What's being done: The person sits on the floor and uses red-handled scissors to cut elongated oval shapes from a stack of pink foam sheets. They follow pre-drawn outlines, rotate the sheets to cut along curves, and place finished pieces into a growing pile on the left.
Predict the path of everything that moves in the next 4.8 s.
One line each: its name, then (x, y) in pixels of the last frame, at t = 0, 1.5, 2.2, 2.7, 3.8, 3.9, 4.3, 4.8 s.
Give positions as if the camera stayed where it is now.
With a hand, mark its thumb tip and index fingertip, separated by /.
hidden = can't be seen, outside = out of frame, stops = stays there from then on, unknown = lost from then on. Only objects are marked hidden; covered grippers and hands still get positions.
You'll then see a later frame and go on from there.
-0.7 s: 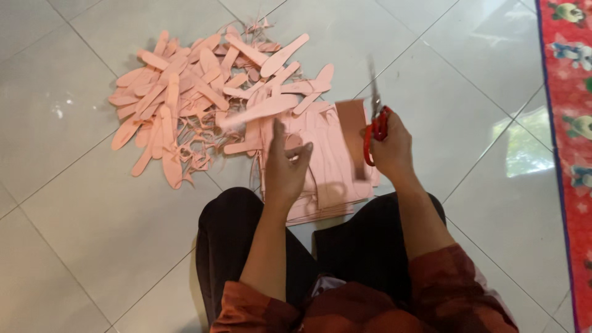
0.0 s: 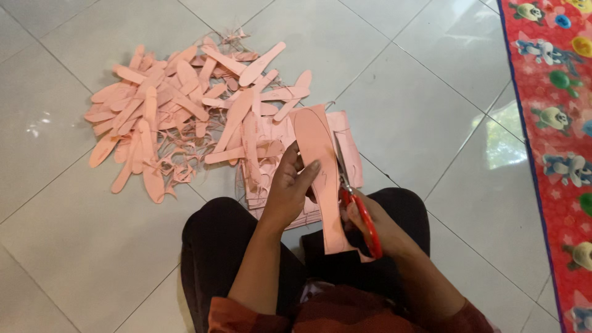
red-handled scissors: (350, 196) (360, 201) (359, 208) (362, 200) (370, 204) (373, 207) (379, 189) (366, 190)
pink foam strip with drawn outline: (323, 178) (334, 203) (329, 202) (330, 216) (323, 222) (323, 224) (318, 184) (299, 193)
left hand: (317, 164)/(314, 140) (337, 172)/(328, 148) (331, 167)/(328, 152) (341, 176)/(338, 160) (343, 187)/(344, 173) (343, 189)/(345, 177) (364, 199)/(365, 176) (340, 172)/(352, 180)
right hand: (345, 201)/(340, 212) (355, 206)/(346, 209) (356, 212)/(358, 231) (361, 204)/(341, 198) (368, 209)/(363, 224) (372, 212)/(373, 228) (387, 190)/(360, 213) (372, 195)/(344, 204)

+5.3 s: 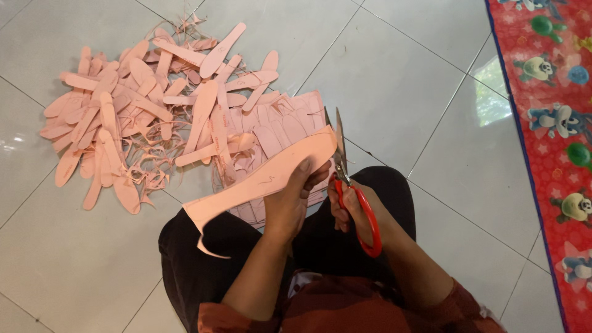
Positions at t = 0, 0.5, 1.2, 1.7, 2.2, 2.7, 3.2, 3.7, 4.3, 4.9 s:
red-handled scissors: (345, 182) (333, 196) (338, 194) (341, 202) (334, 194) (335, 193) (335, 193) (337, 187) (337, 197) (337, 197)
pink foam strip with drawn outline: (265, 180) (245, 175) (249, 168) (242, 157) (238, 127) (244, 117) (259, 115) (261, 117) (287, 123) (285, 122)
left hand: (304, 163)/(311, 153) (296, 160)/(288, 144) (309, 160)/(302, 146) (306, 163)/(298, 147) (295, 152)/(286, 147) (300, 156)/(291, 149) (307, 161)/(297, 153) (287, 149)/(294, 145) (301, 161)/(290, 135) (300, 160)/(289, 133)
right hand: (351, 184)/(334, 204) (334, 204)/(331, 220) (343, 204)/(325, 210) (341, 212)/(343, 226) (331, 206)/(332, 215) (331, 203)/(328, 211) (333, 206)/(330, 210) (336, 195)/(329, 208) (332, 209)/(331, 210) (331, 201)/(339, 217)

